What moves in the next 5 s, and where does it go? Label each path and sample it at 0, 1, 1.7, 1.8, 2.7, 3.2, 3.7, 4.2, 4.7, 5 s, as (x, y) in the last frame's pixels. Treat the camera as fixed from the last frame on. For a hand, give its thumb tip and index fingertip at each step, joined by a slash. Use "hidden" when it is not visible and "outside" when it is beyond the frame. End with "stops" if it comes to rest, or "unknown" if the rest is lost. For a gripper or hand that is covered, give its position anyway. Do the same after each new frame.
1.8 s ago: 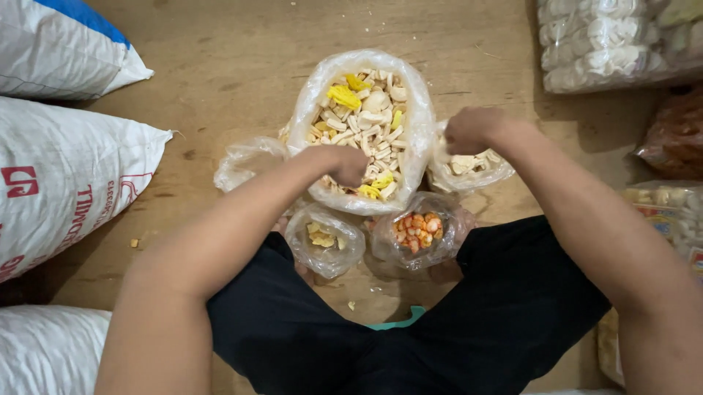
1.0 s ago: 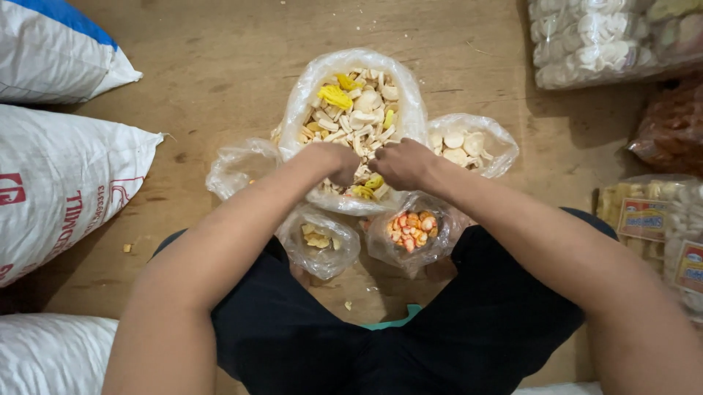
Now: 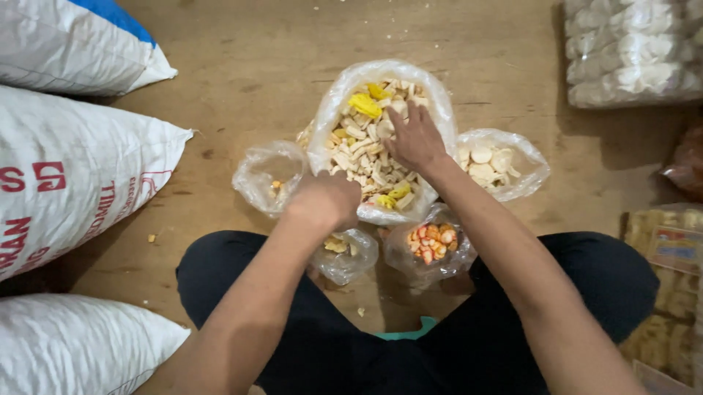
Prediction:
left hand: (351, 219)/(349, 197) (352, 176)/(357, 150) (348, 154)/(348, 139) (341, 151)/(344, 138) (338, 154)/(344, 137) (325, 152)/(325, 138) (323, 130)/(333, 118) (373, 128)/(371, 115) (270, 152)/(256, 132) (274, 145)/(259, 135)
right hand: (382, 141)/(389, 110) (393, 117)/(413, 96) (334, 162)/(352, 139) (343, 163)/(340, 151) (387, 153)/(382, 150) (382, 152)/(397, 147) (376, 121)/(392, 135) (375, 112)/(370, 126) (404, 150)/(406, 153) (417, 147)/(413, 153)

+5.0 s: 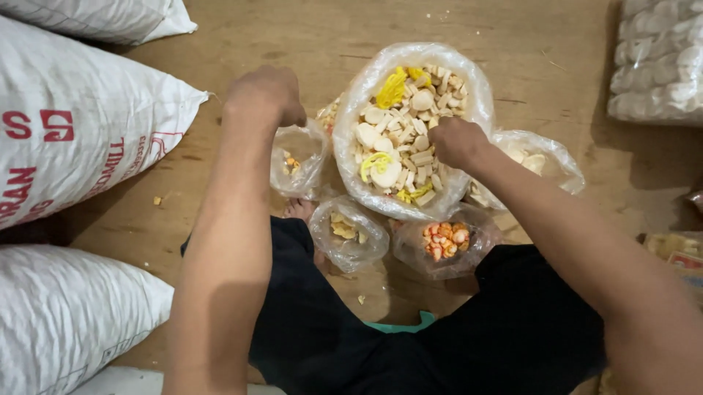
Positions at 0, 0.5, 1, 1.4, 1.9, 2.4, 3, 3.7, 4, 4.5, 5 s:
small cream cracker piece: hidden hidden hidden hidden (400, 108) (359, 107) hidden hidden hidden hidden hidden
left hand: (301, 124)/(286, 111) (322, 131)/(311, 113) (336, 133)/(324, 121) (357, 134)/(363, 116) (393, 123)/(395, 108) (357, 130)/(353, 112) (323, 139)/(312, 111) (335, 141)/(326, 120) (337, 140)/(326, 119) (335, 143)/(325, 120) (336, 146)/(327, 123)
right hand: (446, 142)/(441, 148) (438, 147)/(436, 152) (435, 149)/(436, 154) (430, 143)/(431, 147) (407, 107)/(403, 118) (416, 99)/(409, 103) (411, 138)/(407, 128) (419, 122)/(419, 91) (423, 158)/(410, 144) (432, 165)/(424, 160) (429, 144)/(422, 139)

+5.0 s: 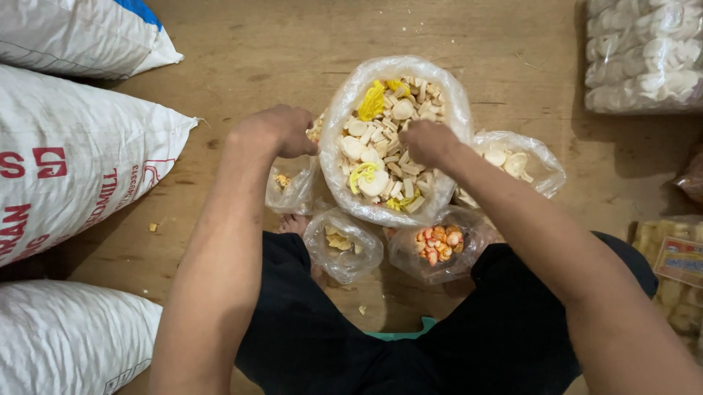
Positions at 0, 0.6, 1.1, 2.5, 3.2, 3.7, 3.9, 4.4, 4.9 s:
small yellow cracker chip: hidden hidden hidden hidden hidden hidden (401, 155) (369, 222) (358, 233)
left hand: (320, 159)/(310, 137) (317, 161)/(311, 138) (321, 158)/(311, 140) (335, 247)/(329, 221) (325, 236)/(325, 224) (323, 244)/(326, 231) (324, 233)/(324, 228) (331, 230)/(330, 226) (372, 246)/(373, 238)
right hand: (413, 149)/(406, 146) (420, 124)/(417, 116) (408, 161)/(415, 156) (403, 128)/(402, 125) (396, 164)/(401, 158) (400, 167)/(405, 163) (402, 165)/(403, 152) (379, 238)/(368, 218) (446, 176)/(440, 165)

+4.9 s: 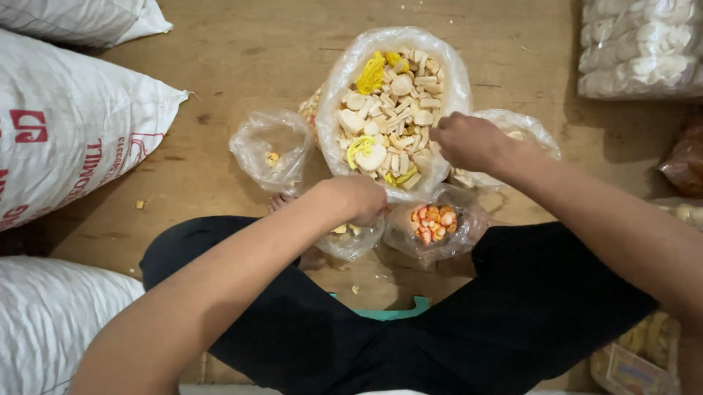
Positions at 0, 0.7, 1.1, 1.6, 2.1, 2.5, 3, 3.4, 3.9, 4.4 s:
small yellow cracker chip: (354, 213) (339, 228) stops
left hand: (372, 220)/(371, 214) (334, 142)/(338, 137) (337, 143)/(342, 139) (360, 137)/(365, 112) (374, 184)/(371, 168) (353, 178)/(351, 158) (343, 156)/(346, 149) stops
right hand: (445, 155)/(440, 144) (389, 151)/(391, 135) (391, 150)/(394, 141) (391, 111)/(394, 121) (411, 98)/(404, 111) (418, 130)/(412, 122) (422, 131)/(420, 131) (400, 147)/(395, 129) (391, 156)/(393, 146) (401, 127)/(398, 113)

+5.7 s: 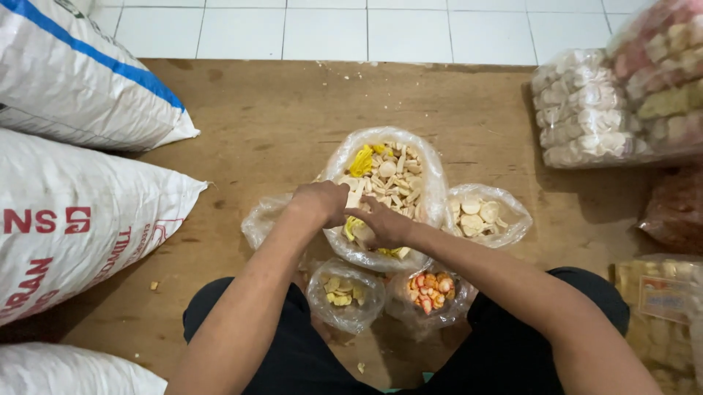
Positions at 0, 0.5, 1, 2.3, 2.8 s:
large round white cracker: hidden hidden (359, 238) (395, 178) (395, 178)
left hand: (343, 220)/(340, 198) (346, 221)/(350, 179) (364, 205)/(381, 140) (358, 207)/(374, 142) (347, 220)/(360, 167)
right hand: (368, 248)/(344, 213) (374, 249)/(346, 228) (368, 251)/(344, 233) (387, 216)/(380, 214) (385, 228)/(383, 226)

